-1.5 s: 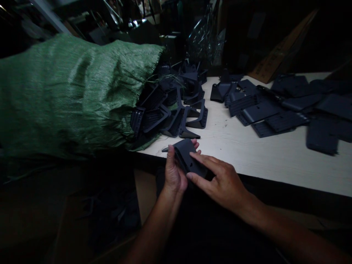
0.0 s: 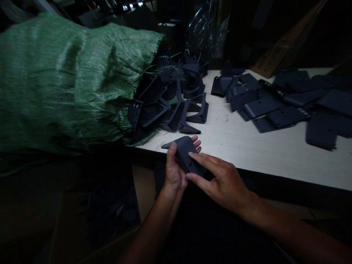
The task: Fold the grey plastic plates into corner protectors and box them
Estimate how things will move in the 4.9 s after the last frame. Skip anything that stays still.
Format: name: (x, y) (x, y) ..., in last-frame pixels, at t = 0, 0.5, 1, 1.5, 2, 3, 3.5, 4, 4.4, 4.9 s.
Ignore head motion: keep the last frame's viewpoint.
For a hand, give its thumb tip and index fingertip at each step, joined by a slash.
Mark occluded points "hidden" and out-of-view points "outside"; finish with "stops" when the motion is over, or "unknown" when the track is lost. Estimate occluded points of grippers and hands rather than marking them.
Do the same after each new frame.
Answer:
grey ribbed plastic bracket: (179, 155) (184, 152) (181, 164) (190, 181) (196, 175) (180, 152) (181, 163) (180, 162) (174, 160) (170, 161)
grey plastic plate with keyhole: (189, 156) (195, 168) (191, 171) (196, 184) (198, 173) (180, 173) (187, 173) (188, 175) (181, 171) (178, 170)
left hand: (172, 142)/(192, 139) (175, 147)/(193, 138) (174, 140)/(180, 149) (200, 168)/(185, 173) (182, 152)/(174, 166) (166, 142)/(181, 144) (177, 148)/(179, 146) (174, 149)/(178, 146) (168, 147)/(171, 144) (164, 146)/(168, 148)
right hand: (191, 176)/(189, 153) (193, 157)/(187, 152) (185, 176)/(188, 169) (189, 180)/(192, 174) (197, 153)/(202, 165) (187, 175)/(189, 179) (187, 171)/(183, 168) (177, 185)/(181, 160) (183, 173)/(179, 162) (186, 162)/(188, 176)

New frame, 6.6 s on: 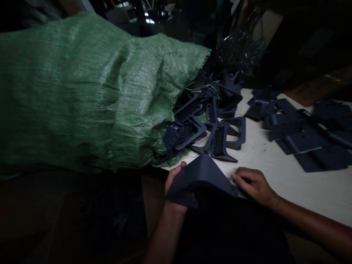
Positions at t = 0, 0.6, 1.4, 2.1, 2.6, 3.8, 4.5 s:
grey ribbed plastic bracket: (199, 183) (247, 203) outside outside (118, 244) hidden hidden
grey plastic plate with keyhole: (190, 182) (245, 214) outside outside (132, 240) hidden hidden
grey ribbed plastic bracket: (220, 143) (220, 143) (220, 143) (220, 143) (220, 143) (220, 143) (211, 198)
left hand: (181, 166)/(182, 165) (234, 221)/(218, 192) unknown
right hand: (233, 178)/(236, 186) (260, 209)/(240, 201) outside outside (241, 229)/(230, 206) (234, 166)/(233, 154) (243, 235)/(235, 232)

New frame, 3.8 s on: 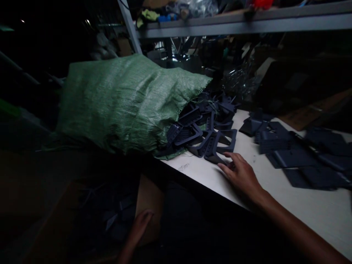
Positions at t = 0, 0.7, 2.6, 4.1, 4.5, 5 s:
grey ribbed plastic bracket: (213, 147) (193, 178) (194, 202) (196, 178) (195, 179) (203, 183)
grey plastic plate with keyhole: (275, 144) (275, 144) (287, 142) (211, 183) (209, 184) (215, 200)
left hand: (154, 212)/(154, 214) (174, 170)/(192, 172) (191, 189)/(207, 210) (193, 162)/(211, 166) (195, 164)/(211, 166) (197, 164)/(214, 163)
right hand: (220, 164)/(221, 156) (211, 206)/(205, 204) (282, 143)/(273, 138) (206, 198)/(210, 173) (204, 203)/(208, 174) (218, 185)/(208, 178)

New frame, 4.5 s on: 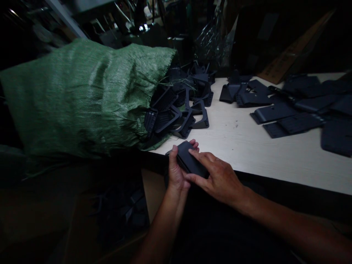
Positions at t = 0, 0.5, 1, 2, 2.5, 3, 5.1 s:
grey ribbed plastic bracket: (181, 159) (186, 160) (181, 167) (199, 175) (185, 152) (190, 157) (208, 147)
grey plastic plate with keyhole: (192, 159) (196, 174) (186, 175) (199, 175) (187, 146) (195, 174) (204, 128)
left hand: (174, 145)/(192, 143) (172, 145)/(192, 139) (172, 144)/(176, 152) (185, 157)/(179, 170) (173, 150)/(177, 151) (172, 145)/(188, 149) unknown
right hand: (188, 178)/(189, 151) (194, 159)/(188, 155) (188, 177)/(190, 168) (199, 154)/(206, 166) (212, 136)/(211, 142) (199, 185)/(198, 182) (203, 129)/(205, 142)

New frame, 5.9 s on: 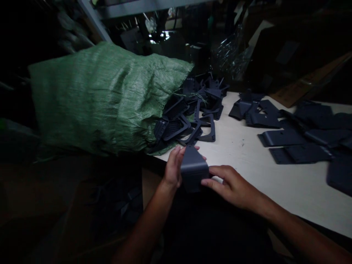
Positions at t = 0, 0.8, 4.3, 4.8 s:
grey ribbed plastic bracket: (193, 161) (180, 181) hidden hidden
grey plastic plate with keyhole: (195, 178) (185, 190) hidden hidden
left hand: (180, 148)/(194, 150) (176, 166)/(180, 169) (154, 212)/(160, 214) (156, 182)/(156, 181)
right hand: (202, 180)/(201, 182) (184, 196)/(181, 183) (247, 190)/(238, 174) (248, 192)/(239, 175)

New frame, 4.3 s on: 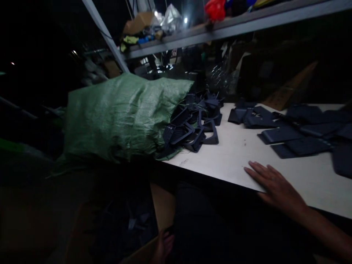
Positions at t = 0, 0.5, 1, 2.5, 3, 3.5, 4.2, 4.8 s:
grey ribbed plastic bracket: (168, 136) (168, 136) (175, 133) hidden hidden (232, 196) (230, 215) (222, 193)
grey plastic plate with keyhole: hidden hidden hidden hidden outside outside (267, 162) (253, 175)
left hand: (162, 230)/(169, 232) (166, 184)/(166, 186) (190, 136)/(185, 131) unknown
right hand: (259, 187)/(245, 169) (261, 189)/(247, 170) (266, 191)/(249, 173) outside outside outside (273, 160)/(273, 152) (259, 192)/(257, 170)

